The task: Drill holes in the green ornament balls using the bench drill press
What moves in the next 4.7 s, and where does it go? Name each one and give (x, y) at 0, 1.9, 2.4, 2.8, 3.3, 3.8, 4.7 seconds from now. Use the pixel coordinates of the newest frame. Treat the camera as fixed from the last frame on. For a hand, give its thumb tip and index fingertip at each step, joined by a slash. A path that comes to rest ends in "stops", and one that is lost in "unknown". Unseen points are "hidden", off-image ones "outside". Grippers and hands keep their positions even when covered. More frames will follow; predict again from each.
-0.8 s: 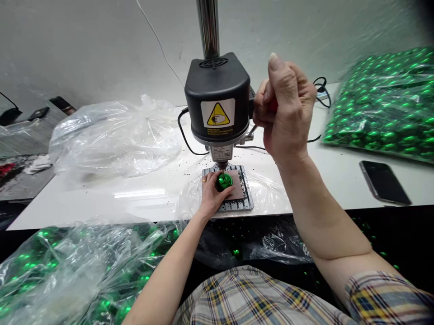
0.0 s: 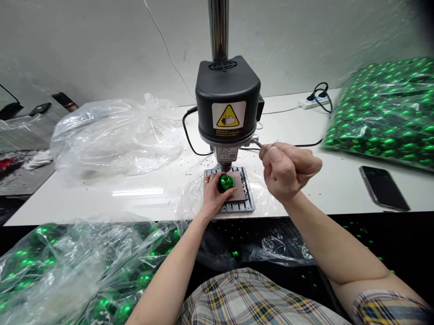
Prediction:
drill press feed lever: (260, 146) hidden hidden hidden (268, 129) (269, 127) (260, 144)
green ornament ball: hidden hidden hidden (125, 253) (218, 184) (225, 183) (227, 183)

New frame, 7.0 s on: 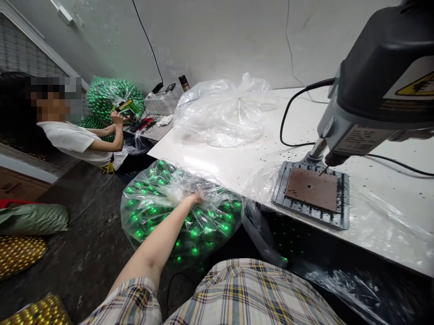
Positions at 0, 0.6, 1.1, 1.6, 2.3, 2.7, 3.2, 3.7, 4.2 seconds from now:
green ornament ball: hidden (184, 198) (264, 178) (287, 168) (309, 173) (313, 175) stops

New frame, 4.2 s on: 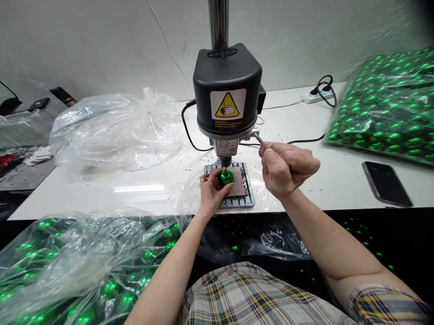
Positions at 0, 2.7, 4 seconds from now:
drill press feed lever: (260, 142) (260, 125) (263, 121)
green ornament ball: hidden (184, 203) (225, 178)
left hand: (231, 184)/(223, 170) (183, 207)/(179, 197) (233, 183)/(223, 170)
right hand: (263, 155)/(282, 172) (290, 62)/(292, 106) (286, 63)/(285, 108)

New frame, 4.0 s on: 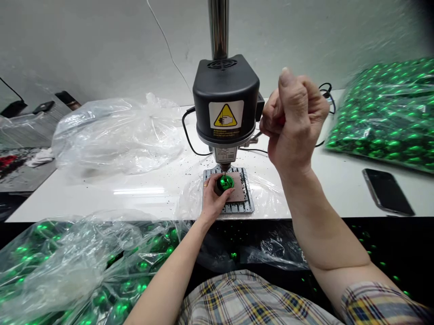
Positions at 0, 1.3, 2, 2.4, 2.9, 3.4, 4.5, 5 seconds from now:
drill press feed lever: (262, 131) (257, 151) hidden hidden hidden (258, 132) (265, 126) (264, 127)
green ornament ball: (225, 183) (225, 183) (242, 230) hidden hidden hidden hidden hidden
green ornament ball: hidden hidden hidden hidden hidden (175, 209) (225, 183) (226, 183)
left hand: (232, 188)/(223, 175) (233, 189)/(223, 176) (252, 253)/(253, 235) (125, 245)/(126, 248) unknown
right hand: (284, 77)/(284, 118) (256, 176)/(276, 189) unknown

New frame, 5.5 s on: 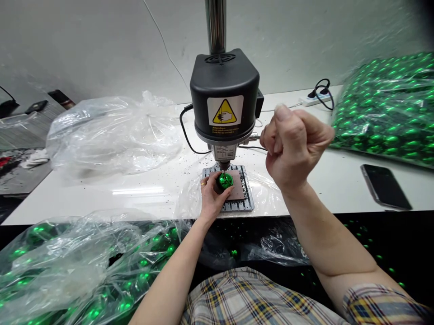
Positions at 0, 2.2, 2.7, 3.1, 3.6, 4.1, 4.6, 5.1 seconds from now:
drill press feed lever: (260, 137) hidden hidden hidden (264, 124) (267, 123) (269, 123) (271, 123)
green ornament ball: hidden hidden hidden (140, 241) (207, 191) (217, 184) (222, 180) (268, 185)
left hand: (232, 187)/(222, 172) (123, 248)/(124, 248) (118, 248)/(122, 240) (125, 242)/(145, 222) (208, 186)/(206, 181) (225, 191)/(215, 176) (226, 185)/(221, 172) (259, 216)/(261, 215)

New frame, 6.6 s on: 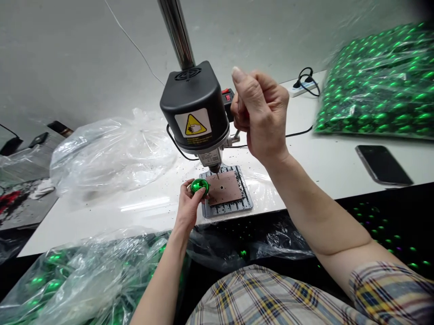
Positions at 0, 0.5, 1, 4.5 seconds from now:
green ornament ball: (199, 188) (216, 185) (220, 184) hidden
left hand: (205, 187)/(196, 180) (222, 191)/(214, 177) (227, 190)/(217, 176) (134, 250)/(155, 230)

